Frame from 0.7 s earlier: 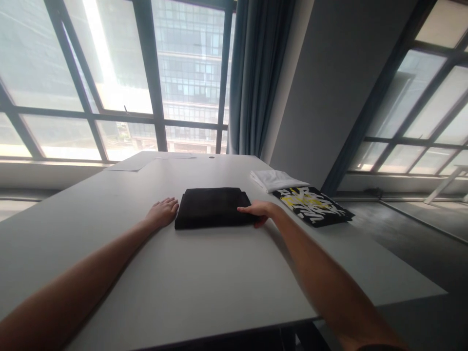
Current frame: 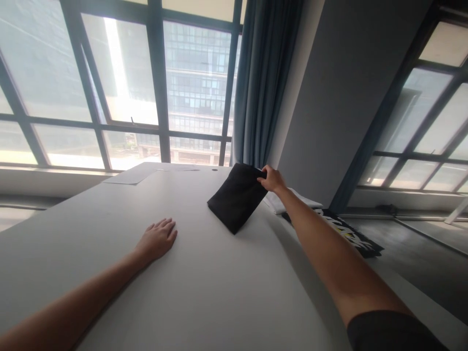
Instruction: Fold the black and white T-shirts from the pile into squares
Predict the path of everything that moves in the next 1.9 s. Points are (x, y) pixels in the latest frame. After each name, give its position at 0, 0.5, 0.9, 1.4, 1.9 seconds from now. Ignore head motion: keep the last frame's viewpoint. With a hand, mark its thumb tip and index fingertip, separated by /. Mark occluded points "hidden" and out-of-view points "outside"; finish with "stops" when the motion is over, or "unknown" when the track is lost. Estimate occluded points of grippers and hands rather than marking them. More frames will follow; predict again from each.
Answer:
plain black T-shirt: (238, 196) (275, 178) (282, 190) (286, 195) (286, 195)
left hand: (175, 231)/(177, 224) (176, 230)/(175, 223) (176, 230)/(175, 223) (197, 213)/(194, 207) unknown
right hand: (258, 179)/(261, 174) (290, 162)/(295, 157) (278, 189)/(284, 188) (215, 224)/(222, 216) (217, 223)/(223, 215)

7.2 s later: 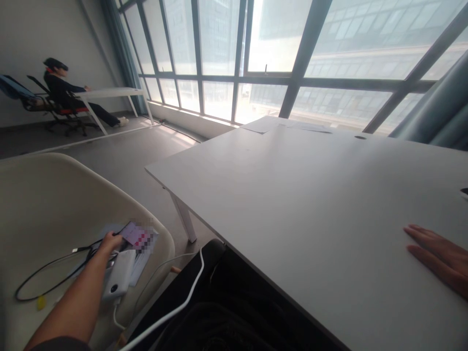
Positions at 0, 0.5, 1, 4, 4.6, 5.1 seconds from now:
black T-shirt with yellow and white print: hidden hidden outside (268, 136) (257, 147) (257, 143)
plain black T-shirt: hidden hidden hidden outside outside (434, 239)
left hand: (125, 236)/(121, 230) (267, 173)/(273, 175) (310, 195)/(307, 199) (272, 136)/(262, 132) (265, 142)/(253, 145) (265, 158)/(247, 149)

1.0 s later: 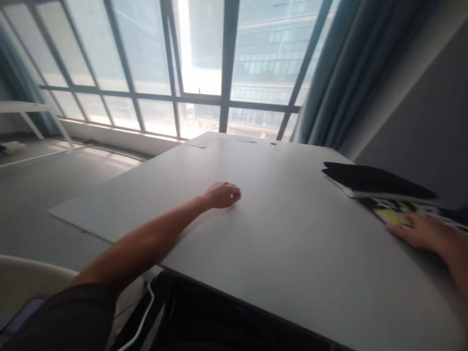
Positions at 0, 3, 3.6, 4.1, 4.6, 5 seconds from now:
black T-shirt with yellow and white print: (413, 214) (193, 155) (184, 166) (184, 162) stops
plain black T-shirt: hidden (444, 235) (358, 222) (312, 208) (271, 185) (270, 187)
left hand: (238, 198)/(238, 202) (204, 152)/(196, 150) (196, 159)/(189, 162) (201, 173)/(185, 167) (275, 214)/(277, 198) (238, 162)/(236, 163)
right hand: (390, 224)/(401, 219) (386, 232)/(394, 220) (346, 205)/(337, 198) (344, 222)/(339, 208) (282, 210)/(276, 188) (317, 204)/(307, 186)

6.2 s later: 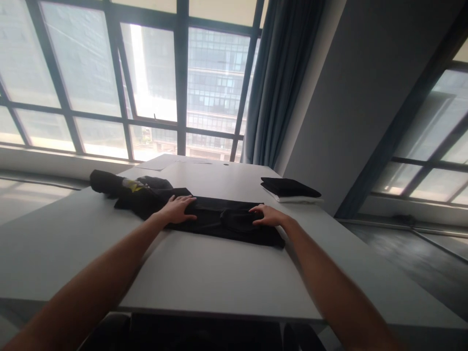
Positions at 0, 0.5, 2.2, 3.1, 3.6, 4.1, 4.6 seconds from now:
plain black T-shirt: (290, 187) (290, 187) (290, 187) (252, 184) (232, 211) (223, 201) (215, 204)
plain black T-shirt: (216, 217) (213, 216) (135, 196) (105, 204) stops
left hand: (193, 211)/(194, 198) (183, 192)/(181, 189) (169, 201)/(160, 194) (183, 211)/(177, 200) (217, 214)/(213, 215) (214, 193)/(209, 199) (178, 191)/(175, 185)
right hand: (255, 223)/(250, 215) (261, 200)/(257, 203) (255, 213)/(255, 209) (252, 175)/(251, 167) (240, 197)/(243, 182) (241, 194)/(237, 196) (266, 204)/(265, 208)

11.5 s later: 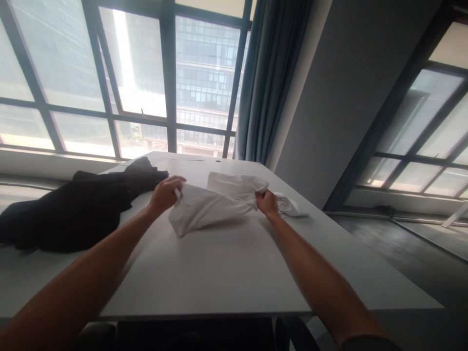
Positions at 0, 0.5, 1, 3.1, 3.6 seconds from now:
white T-shirt: (216, 203) (194, 204) (204, 216) hidden hidden
white T-shirt: (290, 206) (290, 206) (290, 206) (279, 203) (281, 203)
left hand: (176, 193)/(178, 194) (129, 168)/(122, 173) (199, 200)/(202, 198) unknown
right hand: (254, 192)/(254, 193) (282, 194)/(281, 191) (209, 229)/(211, 194) (269, 205)/(275, 193) (279, 204)/(292, 200)

